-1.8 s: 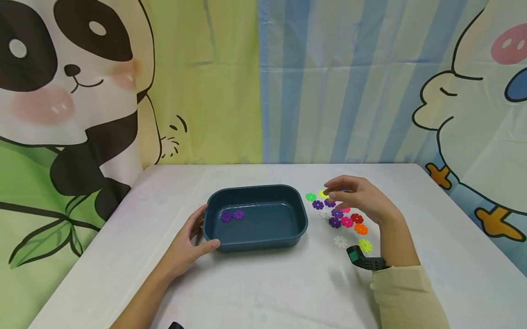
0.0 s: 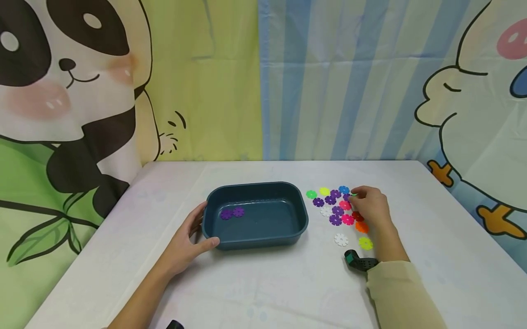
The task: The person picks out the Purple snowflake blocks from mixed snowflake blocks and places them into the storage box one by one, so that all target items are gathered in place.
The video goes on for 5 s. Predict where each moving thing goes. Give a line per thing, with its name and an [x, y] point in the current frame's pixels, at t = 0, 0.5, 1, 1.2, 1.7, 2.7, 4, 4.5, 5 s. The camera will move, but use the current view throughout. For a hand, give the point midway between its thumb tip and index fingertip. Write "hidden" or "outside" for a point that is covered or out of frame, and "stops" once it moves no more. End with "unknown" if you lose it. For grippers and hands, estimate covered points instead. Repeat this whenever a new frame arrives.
purple snowflake block: [348, 197] [348, 197] [348, 197] [348, 196] [349, 192] [354, 176] [350, 169] [348, 167] [341, 167]
right hand: [350, 196] [349, 198] [348, 197] [348, 197] [349, 193] [355, 175] [352, 167] [350, 165] [343, 165]

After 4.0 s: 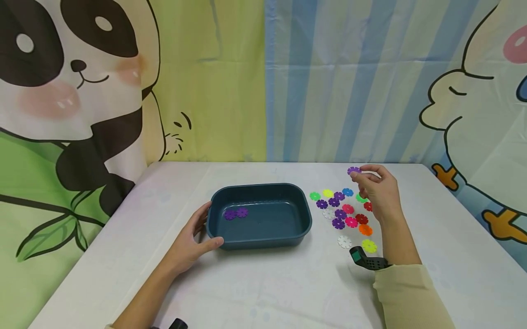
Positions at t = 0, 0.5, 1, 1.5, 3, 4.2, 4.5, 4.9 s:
purple snowflake block: [354, 171] [352, 169] [345, 169] [327, 169] [271, 180] [255, 204] [257, 210] [255, 211]
right hand: [357, 169] [354, 167] [347, 167] [328, 168] [271, 179] [253, 205] [255, 210] [252, 210]

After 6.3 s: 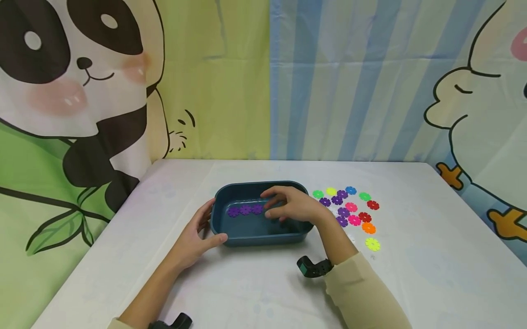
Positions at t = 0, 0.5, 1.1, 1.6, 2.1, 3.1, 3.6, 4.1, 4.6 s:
right hand: [260, 207] [266, 203] [273, 195] [281, 189] [292, 180] [316, 167] [330, 163] [340, 167] [347, 179]

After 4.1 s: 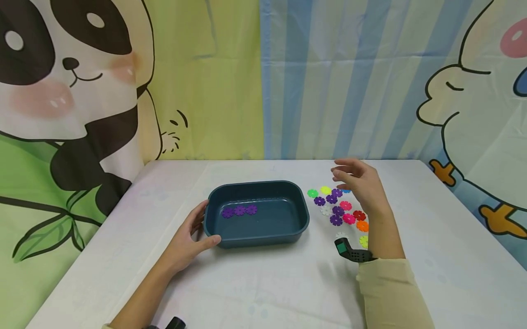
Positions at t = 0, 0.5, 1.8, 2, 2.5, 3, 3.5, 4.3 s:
purple snowflake block: [337, 193] [337, 193] [338, 192] [338, 192] [339, 191] [343, 188] [344, 183] [347, 172]
right hand: [333, 166] [341, 178] [338, 192] [338, 192] [339, 191] [343, 187] [345, 180] [349, 169]

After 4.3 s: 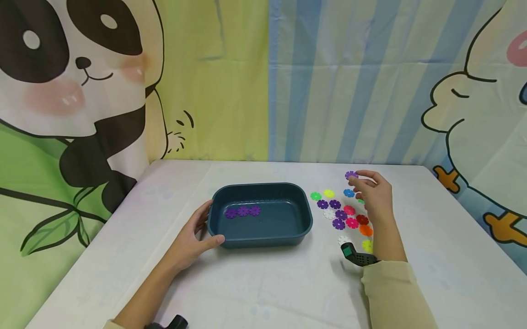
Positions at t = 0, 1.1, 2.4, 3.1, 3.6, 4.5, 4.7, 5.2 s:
purple snowflake block: [352, 175] [349, 169] [329, 166] [317, 168] [304, 171] [276, 182] [271, 185] [265, 198]
right hand: [354, 173] [351, 166] [330, 164] [318, 166] [304, 170] [276, 181] [271, 185] [264, 198]

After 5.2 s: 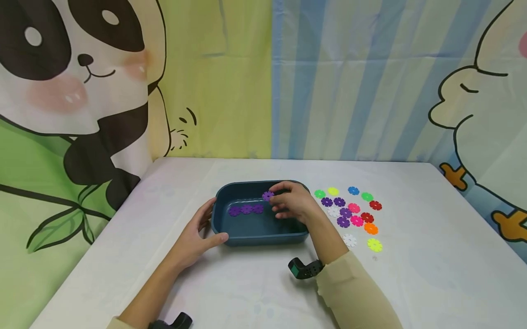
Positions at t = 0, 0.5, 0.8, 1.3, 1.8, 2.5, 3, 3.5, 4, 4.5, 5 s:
purple snowflake block: [268, 196] [272, 203] stops
right hand: [267, 196] [270, 203] [270, 205] [270, 206] [268, 194] [265, 193] [269, 192] [293, 179] [319, 168] [332, 171] [338, 182]

